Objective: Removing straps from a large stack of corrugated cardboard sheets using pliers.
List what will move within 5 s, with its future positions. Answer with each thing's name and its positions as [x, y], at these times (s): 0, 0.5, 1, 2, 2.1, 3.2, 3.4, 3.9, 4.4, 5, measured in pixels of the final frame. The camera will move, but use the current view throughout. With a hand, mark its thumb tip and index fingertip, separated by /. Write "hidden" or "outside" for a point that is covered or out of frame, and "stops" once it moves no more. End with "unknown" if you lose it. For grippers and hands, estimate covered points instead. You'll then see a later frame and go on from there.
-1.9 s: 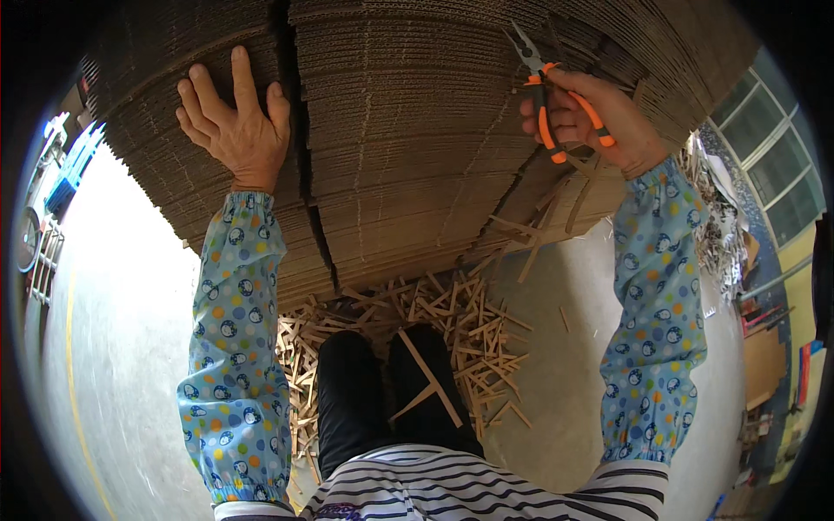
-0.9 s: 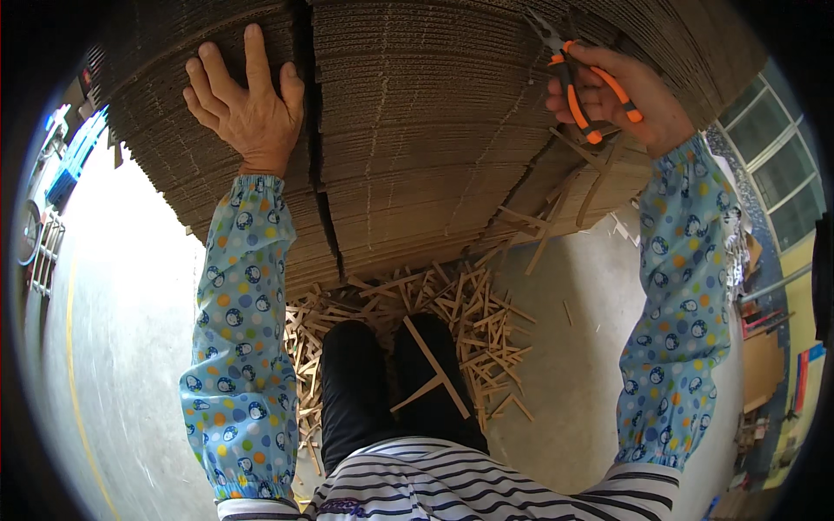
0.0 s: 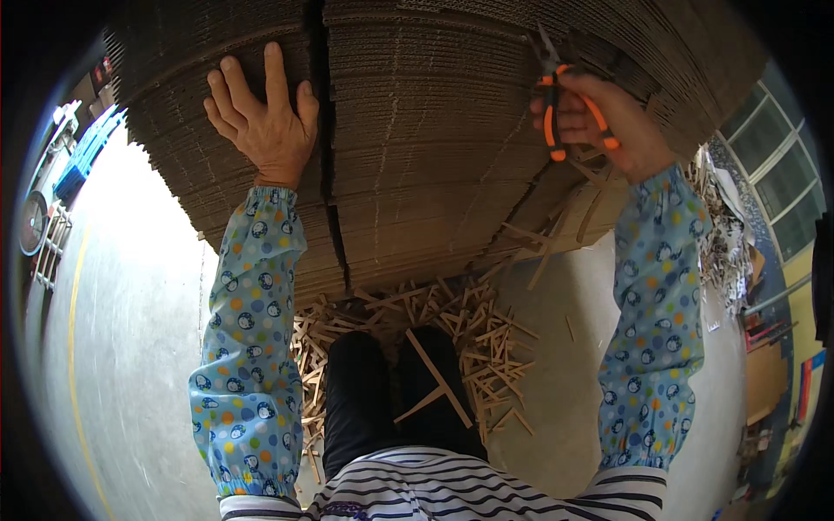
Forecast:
orange and black needle-nose pliers: [560, 89] [484, 280] [580, 102] [576, 102] [576, 97] [506, 174] [541, 111] [451, 115] [560, 67] [553, 77]
right hand: [567, 72]/[546, 89] [492, 286]/[494, 297] [587, 88]/[565, 101] [587, 82]/[575, 104] [586, 79]/[571, 98] [521, 190]/[522, 171] [547, 106]/[519, 114] [456, 113]/[470, 154] [563, 48]/[547, 72] [553, 62]/[535, 74]

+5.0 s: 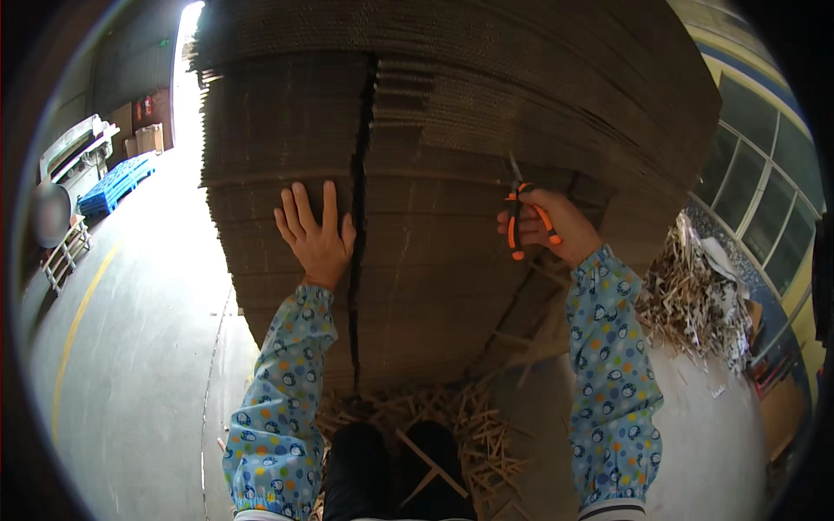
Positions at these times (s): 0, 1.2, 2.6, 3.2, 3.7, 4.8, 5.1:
orange and black needle-nose pliers: [524, 203] [485, 306] [424, 182] [433, 157] [462, 224] [399, 317] [421, 158]
T-shaped cardboard strip: hidden hidden [403, 120] [402, 130] [433, 164] hidden hidden
left hand: [347, 212]/[329, 182] [345, 203]/[327, 174] [155, 243]/[154, 215] outside outside [251, 229]/[254, 211] [274, 154]/[274, 163]
right hand: [523, 192]/[511, 202] [486, 314]/[472, 313] [407, 183]/[401, 215] [423, 165]/[415, 180] [458, 224]/[456, 247] [403, 330]/[397, 332] [424, 162]/[417, 180]

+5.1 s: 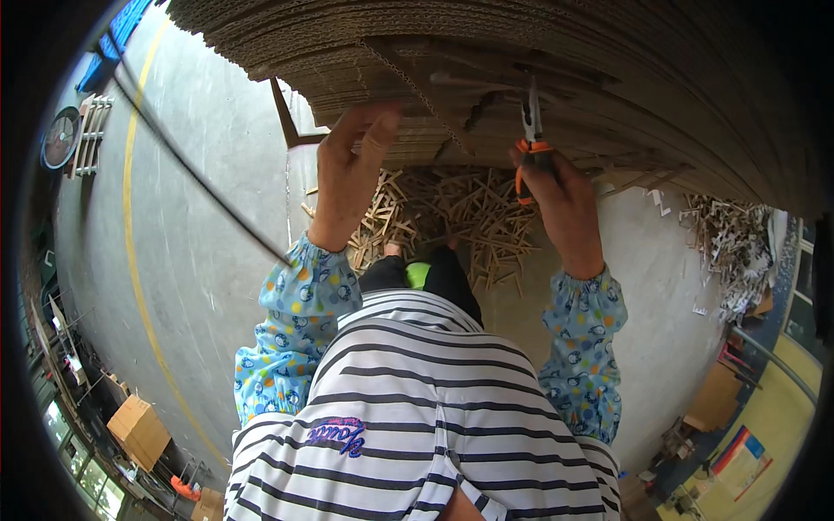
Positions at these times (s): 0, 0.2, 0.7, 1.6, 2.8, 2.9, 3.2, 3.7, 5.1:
orange and black needle-nose pliers: [533, 146] [480, 186] [519, 117] [513, 107] [482, 206] [499, 184] [546, 104] [518, 185] [463, 219]
corrugated cardboard strip: [417, 89] [413, 97] [394, 130] hidden hidden hidden hidden hidden hidden
left hand: [396, 122]/[392, 110] [443, 128]/[438, 102] [374, 136]/[372, 129] [349, 182]/[339, 165] [286, 147]/[278, 125] [290, 148]/[281, 125] [298, 144]/[290, 124] [281, 151]/[273, 130] [261, 172]/[253, 155]
right hand: [531, 170]/[523, 159] [480, 209]/[470, 192] [509, 130]/[502, 127] [499, 118]/[489, 115] [480, 227]/[472, 217] [494, 206]/[486, 196] [532, 120]/[523, 110] [510, 206]/[501, 197] [469, 233]/[467, 224]

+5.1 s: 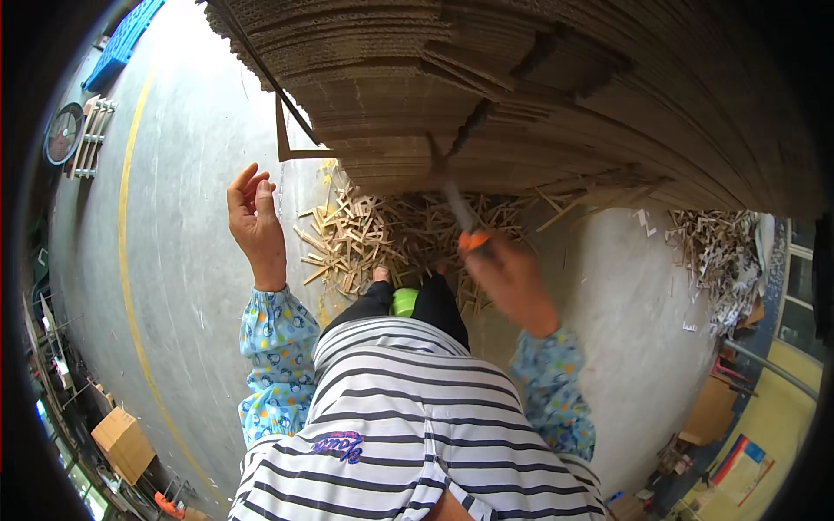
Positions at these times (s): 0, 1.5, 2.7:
orange and black needle-nose pliers: [472, 240] [462, 262] [611, 176]
right hand: [478, 254]/[474, 245] [465, 271]/[465, 265] [611, 199]/[584, 169]

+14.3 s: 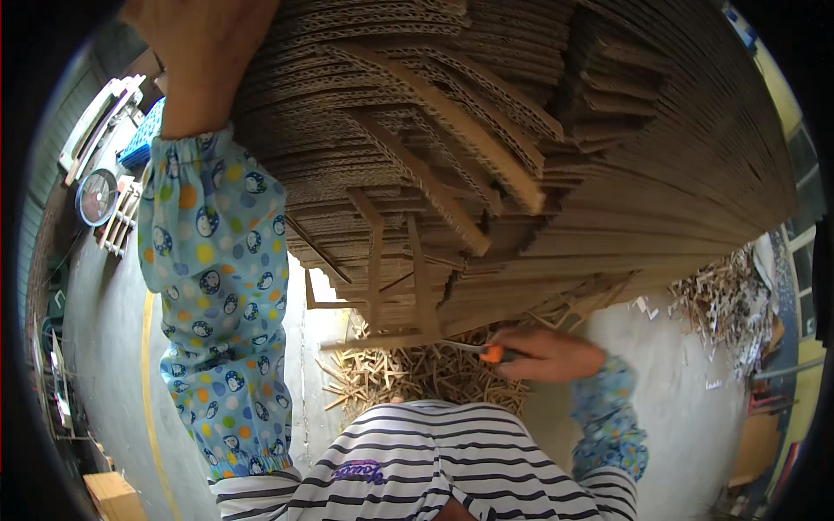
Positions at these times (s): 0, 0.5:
orange and black needle-nose pliers: [493, 353] [637, 119]
right hand: [505, 366]/[497, 353] [644, 120]/[615, 123]

